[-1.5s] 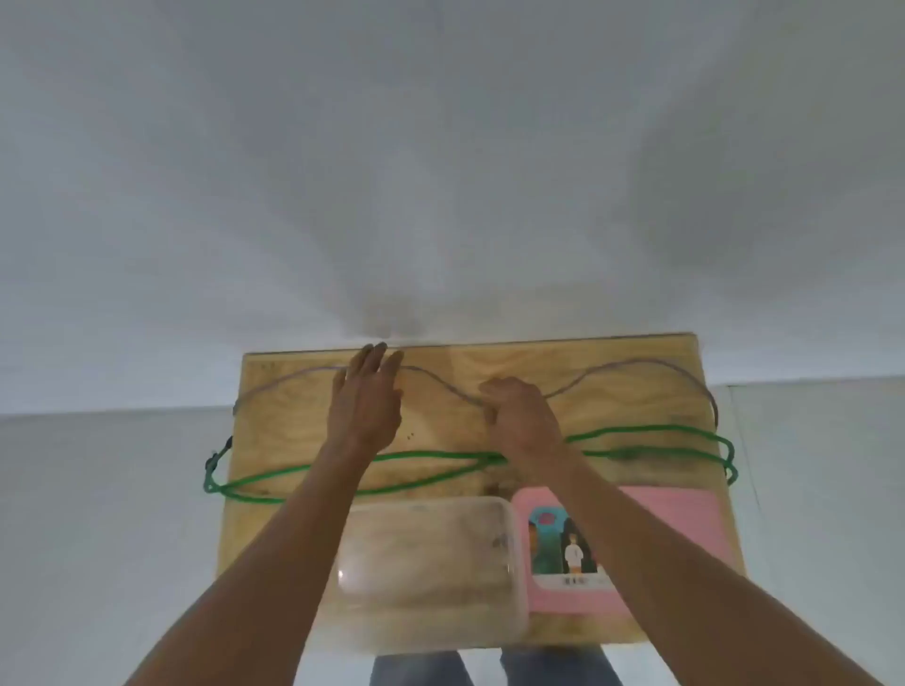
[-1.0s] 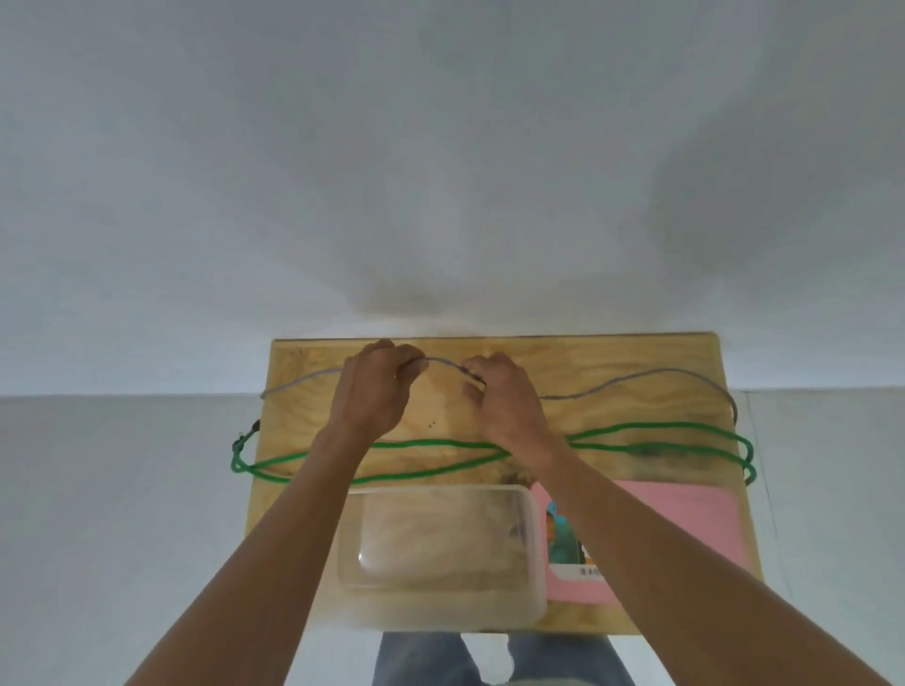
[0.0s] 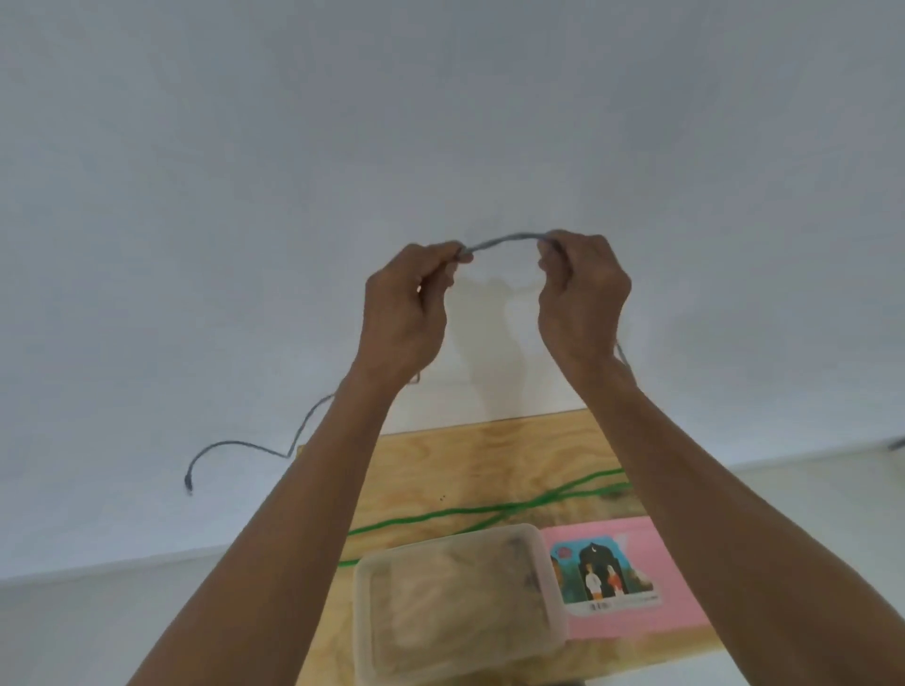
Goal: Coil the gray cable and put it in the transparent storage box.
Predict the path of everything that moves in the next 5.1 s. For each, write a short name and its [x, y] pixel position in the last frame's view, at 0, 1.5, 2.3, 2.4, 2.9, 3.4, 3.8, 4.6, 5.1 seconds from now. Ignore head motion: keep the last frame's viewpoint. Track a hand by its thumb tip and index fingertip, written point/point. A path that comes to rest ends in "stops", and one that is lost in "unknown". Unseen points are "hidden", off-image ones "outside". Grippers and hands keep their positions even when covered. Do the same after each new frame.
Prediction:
gray cable: [509, 238] [464, 238] [537, 348] [548, 369] [583, 371] [607, 275] [593, 314] [571, 334] [586, 309]
left hand: [441, 264]/[461, 254] [342, 264]/[394, 312] [361, 360]/[349, 383] [354, 357]/[342, 372] [437, 294]/[435, 338] [452, 307]/[468, 345] [484, 236]/[518, 229] [429, 246]/[463, 290] [478, 239]/[507, 276]
right hand: [554, 245]/[547, 243] [408, 261]/[390, 277] [509, 351]/[510, 366] [517, 336]/[510, 335] [458, 264]/[442, 268] [455, 191]/[438, 188] [432, 269]/[419, 280] [449, 266]/[447, 269] [457, 193]/[464, 173]

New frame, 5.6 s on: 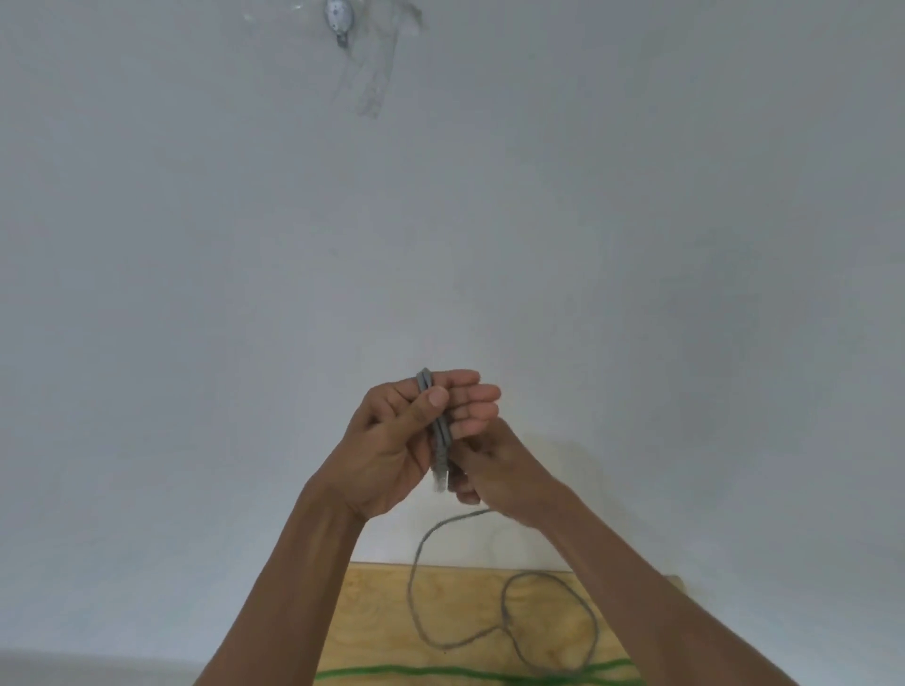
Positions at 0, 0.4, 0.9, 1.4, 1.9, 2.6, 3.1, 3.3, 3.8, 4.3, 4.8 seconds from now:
gray cable: [445, 460] [429, 457] [464, 465] [438, 424] [473, 450] [434, 402] [465, 441] [468, 417] [423, 391] [456, 460] [441, 398]
left hand: [449, 389]/[482, 377] [432, 397]/[450, 386] [467, 414]/[507, 439] [453, 396]/[474, 393] [470, 392]/[519, 450] [450, 387]/[469, 401] [468, 391]/[508, 438] [472, 370]/[512, 395] [442, 381]/[459, 391] [470, 399]/[501, 457] [450, 369]/[477, 368]
right hand: [437, 432]/[451, 464] [437, 463]/[442, 476] [458, 394]/[455, 402] [443, 470]/[452, 493] [467, 404]/[469, 397] [467, 445]/[452, 439] [468, 379]/[464, 392] [467, 408]/[472, 446] [449, 446]/[463, 468] [467, 411]/[488, 395] [447, 436]/[435, 456]

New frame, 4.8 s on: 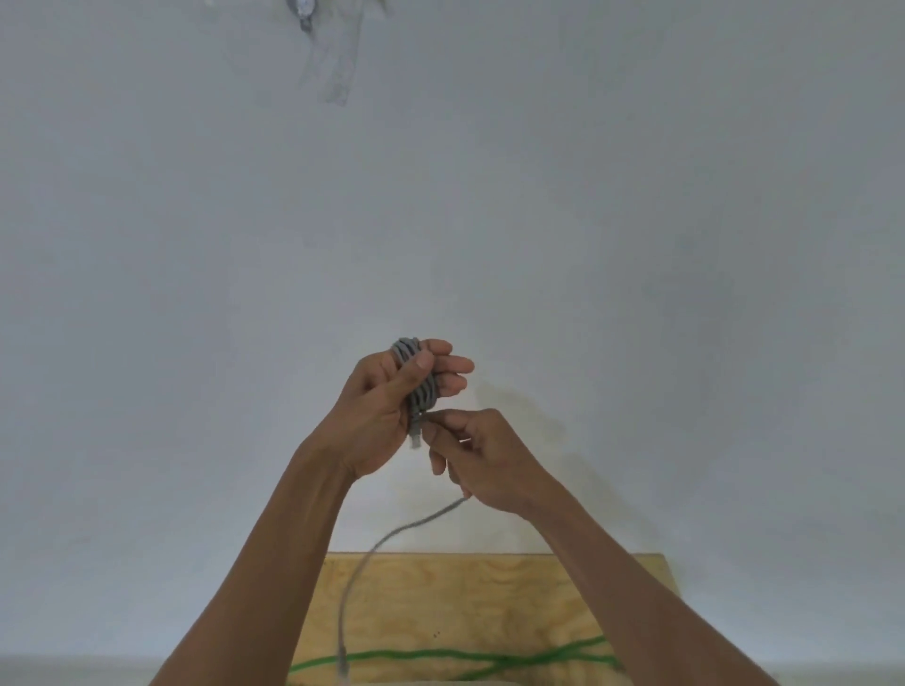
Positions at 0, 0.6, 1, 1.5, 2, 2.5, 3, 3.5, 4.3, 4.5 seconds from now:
gray cable: [419, 385] [452, 433] [416, 371] [443, 439] [427, 395] [413, 380] [436, 384] [405, 374] [421, 385] [420, 388]
left hand: [425, 355]/[453, 354] [452, 373]/[490, 431] [423, 340]/[452, 353] [440, 381]/[478, 450] [396, 338]/[454, 416] [404, 317]/[414, 409] [404, 316]/[423, 380] [341, 320]/[405, 377] [365, 319]/[379, 384] [363, 323]/[377, 387]
right hand: [426, 422]/[414, 442] [451, 368]/[457, 371] [430, 426]/[420, 438] [448, 372]/[460, 368] [468, 338]/[441, 412] [435, 365]/[426, 399] [419, 354]/[431, 381] [418, 349]/[399, 368] [433, 364]/[424, 361] [424, 362]/[411, 359]

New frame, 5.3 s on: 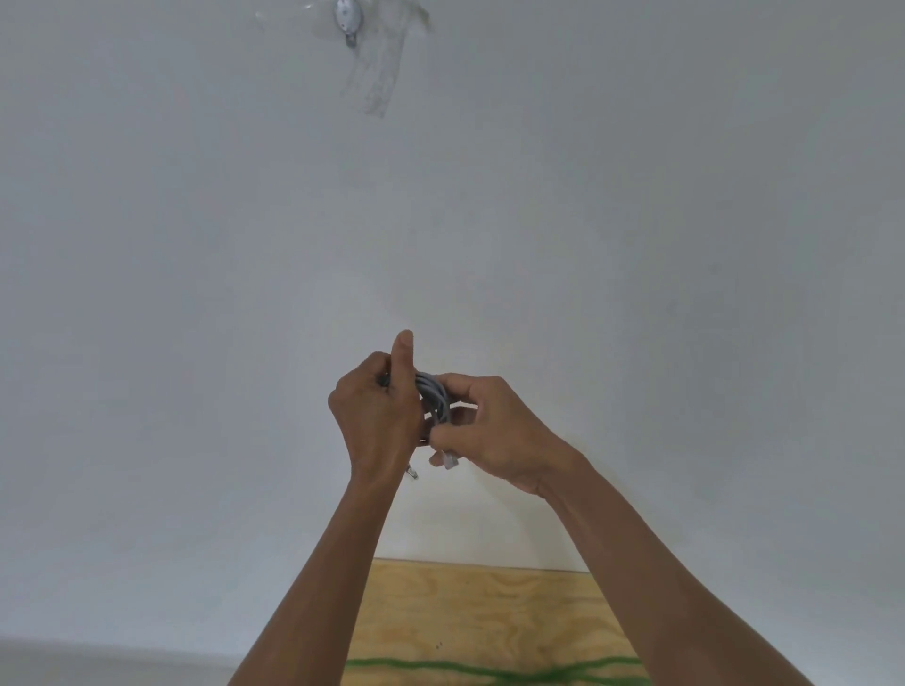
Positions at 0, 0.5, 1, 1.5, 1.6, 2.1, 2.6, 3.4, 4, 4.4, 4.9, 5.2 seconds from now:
gray cable: [430, 402] [421, 417] [426, 446] [400, 510] [395, 517] [399, 513] [434, 532] outside outside outside stops
left hand: [403, 333]/[396, 396] [385, 348]/[383, 413] [399, 380]/[392, 441] [354, 453]/[373, 507] [349, 456]/[373, 507] [385, 472]/[396, 494] [421, 512]/[431, 504] [365, 671]/[373, 677] outside outside stops
right hand: [431, 437]/[409, 397] [457, 424]/[434, 417] [433, 450]/[433, 432] [408, 512]/[413, 512] [397, 518]/[407, 521] [408, 512]/[422, 515] [441, 538]/[460, 515] outside outside outside outside outside

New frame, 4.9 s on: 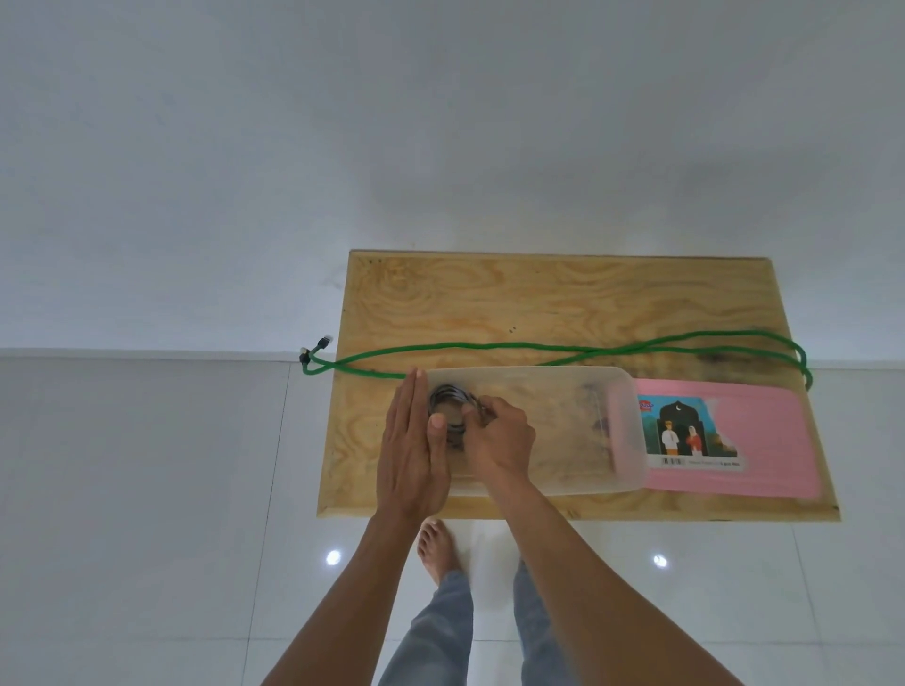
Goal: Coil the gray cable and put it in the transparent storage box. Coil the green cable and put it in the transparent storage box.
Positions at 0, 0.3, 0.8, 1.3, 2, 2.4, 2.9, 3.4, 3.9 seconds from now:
green cable: [563, 361] [563, 361] [563, 361] [563, 361] [563, 361] [563, 361] [562, 338] [571, 208] outside
green cable: [534, 347] [534, 347] [534, 347] [534, 347] [531, 333] [539, 293] [557, 302] stops
left hand: [433, 410]/[420, 373] [433, 411]/[421, 373] [420, 403]/[404, 365] [413, 328]/[417, 311] [429, 320]/[429, 317] [437, 274]/[434, 278] [452, 309]/[441, 269] [436, 287]/[426, 302] [354, 142]/[374, 186]
right hand: [472, 403]/[478, 399] [482, 386]/[493, 381] [526, 383]/[514, 386] [572, 330]/[557, 327] [554, 324]/[535, 324] [561, 305]/[545, 280] [571, 340]/[555, 339] [582, 207]/[576, 200] outside

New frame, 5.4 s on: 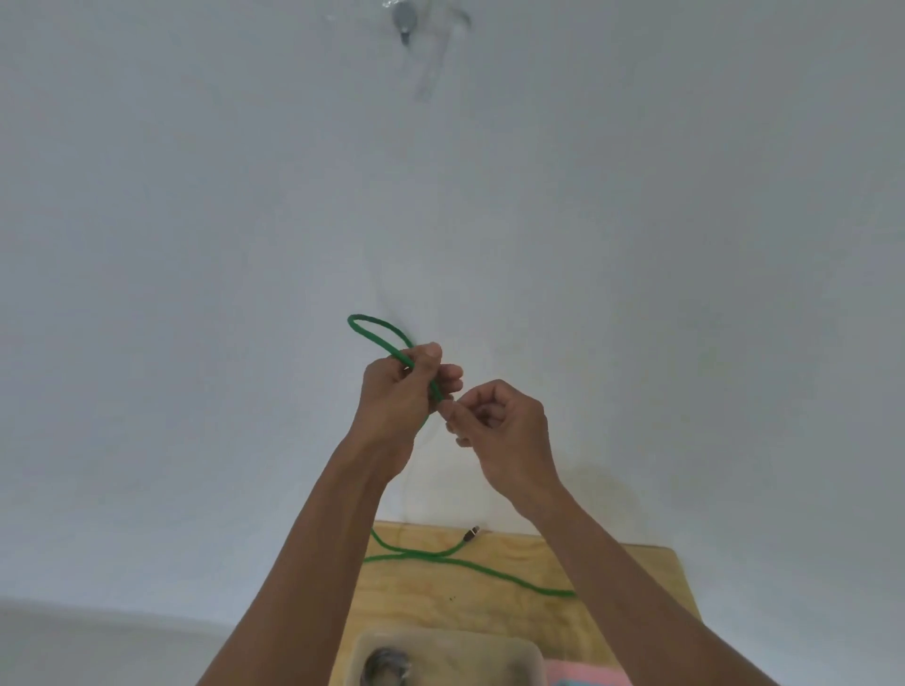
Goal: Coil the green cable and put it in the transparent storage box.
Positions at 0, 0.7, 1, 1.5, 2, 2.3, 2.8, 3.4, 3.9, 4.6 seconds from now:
green cable: [396, 354] [541, 384] [510, 313] [498, 322] [506, 314] [523, 310] [592, 318] [513, 282] [550, 337] [517, 283]
left hand: [432, 350]/[445, 360] [547, 278]/[572, 285] [494, 217]/[520, 214] [477, 225]/[502, 227] [469, 265]/[490, 269] [505, 279]/[512, 346] [562, 300]/[587, 308] [500, 262]/[513, 260] [523, 300]/[551, 367] [500, 271]/[516, 280]
right hand: [441, 405]/[459, 412] [519, 294]/[483, 291] [473, 334]/[462, 341] [471, 337]/[465, 340] [486, 328]/[483, 322] [502, 304]/[509, 287] [529, 320]/[526, 328] [498, 361]/[489, 364] [524, 317]/[534, 299] [499, 376]/[486, 370]

